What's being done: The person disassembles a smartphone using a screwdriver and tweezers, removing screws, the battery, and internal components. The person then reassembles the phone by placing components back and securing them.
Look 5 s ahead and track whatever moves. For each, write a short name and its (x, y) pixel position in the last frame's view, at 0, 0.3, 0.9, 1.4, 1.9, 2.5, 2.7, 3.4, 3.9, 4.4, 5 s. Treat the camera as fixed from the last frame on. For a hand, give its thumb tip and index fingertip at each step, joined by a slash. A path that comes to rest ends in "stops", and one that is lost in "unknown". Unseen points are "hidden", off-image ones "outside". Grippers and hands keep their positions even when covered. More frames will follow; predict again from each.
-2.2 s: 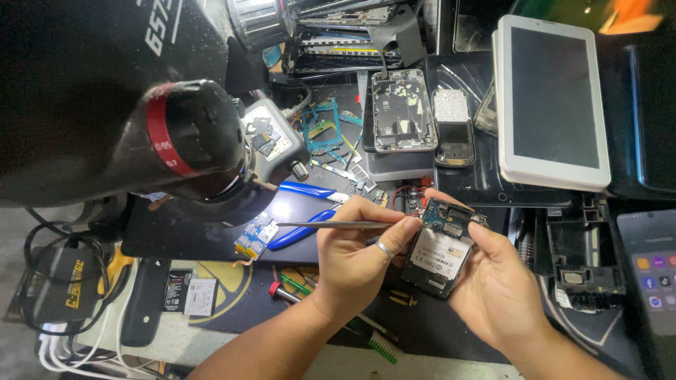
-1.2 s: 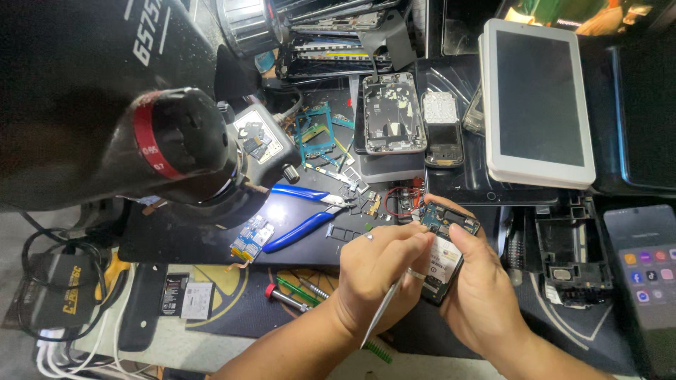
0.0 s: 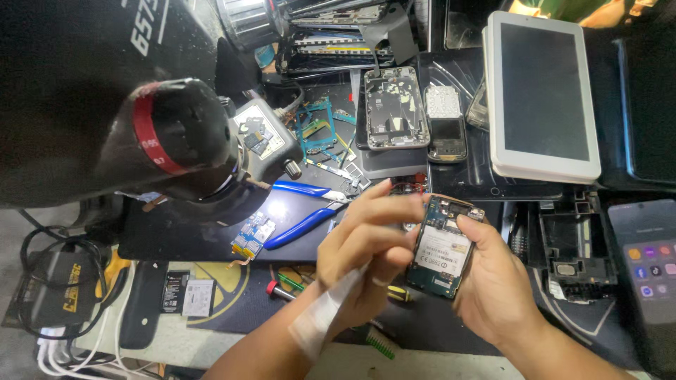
metal tweezers: (336, 300) (433, 304) (431, 305) (422, 304) (375, 214) (337, 247) (293, 263) (331, 255) (219, 262) (207, 234) (192, 238)
green phone circuit board with white label: (443, 249) (441, 258) (434, 261) (433, 263) (438, 261) (441, 256) (439, 258) (435, 260) (442, 258) (443, 256) (447, 253)
black phone screen and frame: (444, 250) (442, 259) (435, 262) (433, 264) (438, 262) (441, 257) (439, 259) (436, 261) (442, 259) (443, 257) (447, 254)
left hand: (415, 244)/(410, 237) (428, 254)/(433, 227) (407, 266)/(422, 237) (412, 250)/(417, 241) (404, 225)/(406, 226) (358, 254)/(357, 245) (340, 259)/(341, 259) (375, 259)/(371, 265) (223, 248)/(220, 247) (215, 232)/(207, 230) (209, 235)/(200, 221)
right hand: (468, 222)/(433, 212) (459, 230)/(433, 214) (448, 236)/(422, 221) (446, 231)/(417, 228) (450, 226)/(410, 244) (455, 216)/(419, 238) (452, 224)/(418, 241) (446, 224)/(413, 244) (450, 220)/(420, 239) (455, 218)/(423, 238) (457, 213)/(425, 232)

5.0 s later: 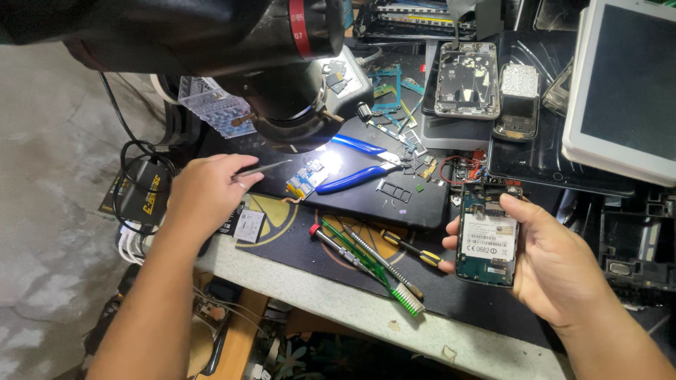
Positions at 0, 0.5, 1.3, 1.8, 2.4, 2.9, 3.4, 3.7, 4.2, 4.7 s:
metal tweezers: (243, 174) (209, 196) (253, 247) (432, 192) (412, 195) (415, 201) (419, 217) (423, 221) (435, 201) (407, 163)
green phone circuit board with white label: (488, 236) (491, 234) (495, 229) (513, 230) (505, 233) (512, 237) (509, 241) (505, 246) (500, 258) (497, 258)
black phone screen and frame: (488, 237) (491, 235) (495, 230) (513, 231) (505, 234) (512, 238) (508, 242) (506, 247) (501, 259) (498, 259)
left hand: (258, 174)/(253, 160) (222, 199)/(215, 190) (296, 238)/(294, 229) (487, 177)/(491, 178) (470, 190)/(477, 170) (477, 193)/(476, 176) (485, 201)/(485, 188) (483, 205)/(484, 194) (470, 203)/(471, 192) (460, 191)/(456, 187)
right hand: (509, 196)/(469, 212) (516, 193)/(469, 212) (547, 178)/(474, 198) (580, 176)/(493, 172) (563, 189)/(485, 188) (559, 191)/(485, 195) (561, 187)/(485, 196) (557, 193)/(482, 206) (532, 205)/(475, 236) (520, 204)/(463, 226)

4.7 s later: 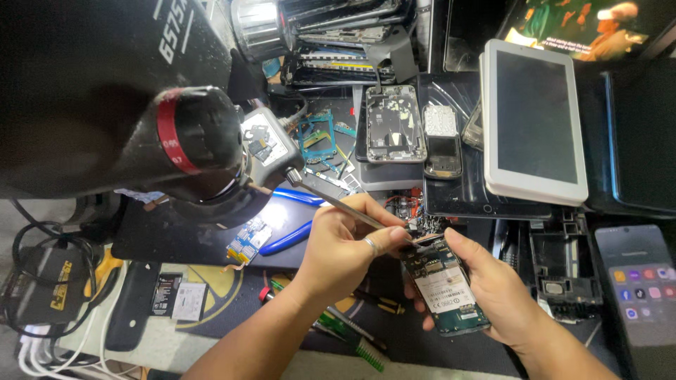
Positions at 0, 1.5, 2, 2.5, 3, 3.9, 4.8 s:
metal tweezers: (349, 210) (367, 252) (432, 318) (429, 304) (425, 288) (418, 263) (402, 245)
green phone circuit board with white label: (444, 287) (500, 263) (523, 251) (495, 268) (522, 248) (507, 259) (494, 238)
black phone screen and frame: (445, 288) (501, 264) (525, 251) (497, 268) (523, 249) (513, 261) (521, 252)
left hand: (401, 231)/(396, 227) (432, 246)/(423, 237) (490, 317)/(488, 310) (469, 314)/(469, 315) (487, 326)/(463, 349) (465, 286)/(450, 280) (442, 254)/(437, 261)
right hand: (455, 233)/(410, 260) (524, 201)/(451, 219) (581, 191)/(498, 186) (541, 216)/(462, 215) (597, 201)/(519, 182) (595, 229)/(516, 195) (593, 213)/(504, 183)

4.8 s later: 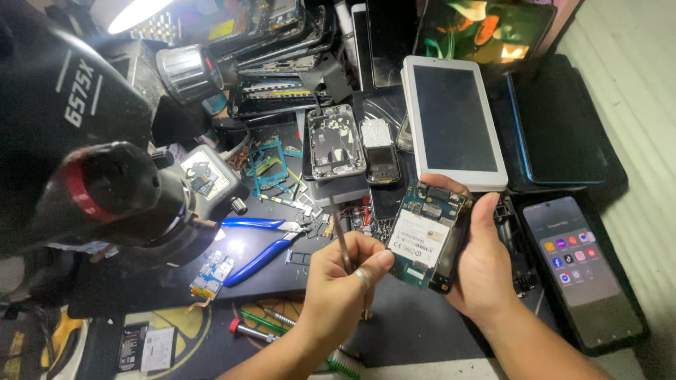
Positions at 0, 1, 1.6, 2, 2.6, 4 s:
metal tweezers: (346, 256) (324, 231) (350, 236) (358, 243) (350, 242) (336, 255)
green phone circuit board with white label: (425, 234) (380, 224) (378, 227) (382, 221) (385, 216) (386, 213)
black phone screen and frame: (448, 243) (412, 250) (402, 255) (409, 265) (403, 261) (388, 267)
left hand: (384, 258)/(381, 265) (350, 237)/(337, 251) (361, 242)/(367, 271) (372, 252)/(368, 279) (369, 263)/(383, 255) (357, 249)/(368, 232)
right hand: (494, 198)/(425, 183) (444, 210)/(417, 198) (413, 247)/(402, 204) (420, 261)/(404, 221) (416, 270)/(414, 205) (422, 249)/(403, 225)

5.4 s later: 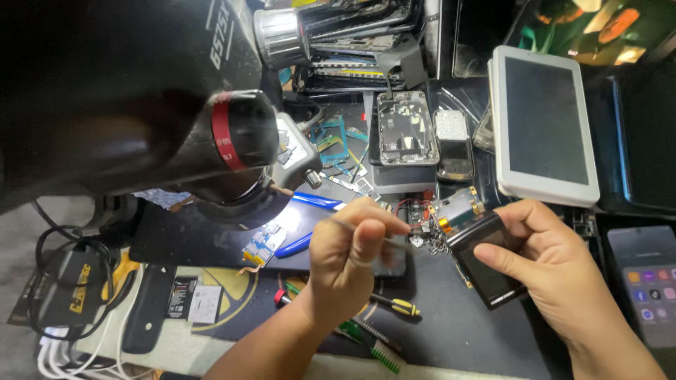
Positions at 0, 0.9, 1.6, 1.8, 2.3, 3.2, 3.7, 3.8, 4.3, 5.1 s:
metal tweezers: (375, 236) (372, 228) (367, 233) (364, 239) (353, 211) (434, 293) (418, 300) (390, 316) (398, 303) (404, 303)
green phone circuit board with white label: (462, 214) (463, 216) (464, 218) (464, 219) (462, 225) (465, 221) (465, 223) (461, 222) (454, 229) (450, 235)
black phone screen and frame: (490, 261) (489, 266) (490, 268) (490, 268) (487, 270) (496, 279) (496, 280) (490, 275) (478, 284) (475, 289)
left hand: (379, 231)/(403, 235) (409, 230)/(390, 215) (410, 232)/(393, 220) (411, 233)/(394, 225) (401, 222)/(375, 209) (438, 281)/(423, 294) (429, 282)/(417, 288) (431, 271)/(409, 285) (445, 268)/(427, 270) (431, 273)/(418, 279)
right hand: (480, 250)/(483, 228) (485, 251)/(489, 234) (487, 254)/(492, 237) (488, 255)/(493, 238) (484, 265)/(490, 244) (491, 262)/(496, 245) (491, 260)/(497, 243) (487, 266)/(496, 249) (472, 280)/(479, 255) (466, 278)/(472, 256)

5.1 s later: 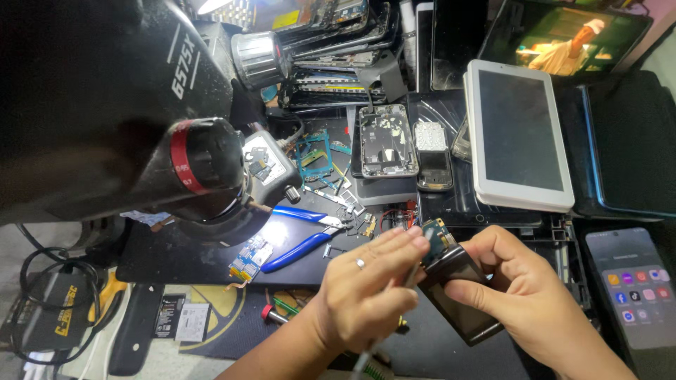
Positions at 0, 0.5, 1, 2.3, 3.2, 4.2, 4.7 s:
metal tweezers: (389, 311) (385, 252) (373, 240) (423, 278) (355, 233) (341, 243) (373, 305)
green phone circuit board with white label: (435, 243) (429, 256) (416, 250) (415, 281) (420, 243) (412, 235) (420, 244)
black phone screen and frame: (463, 296) (460, 298) (444, 289) (471, 333) (498, 281) (495, 238) (570, 257)
left hand: (415, 280)/(402, 287) (412, 253)/(419, 258) (402, 239)/(410, 252) (407, 273)/(425, 251) (388, 227)/(393, 229) (384, 232)/(379, 222) (412, 257)/(406, 232)
right hand: (453, 285)/(459, 263) (461, 307)/(459, 270) (442, 307)/(448, 274) (450, 288)/(439, 281) (508, 267)/(509, 233) (520, 228)/(507, 179) (648, 191)/(555, 192)

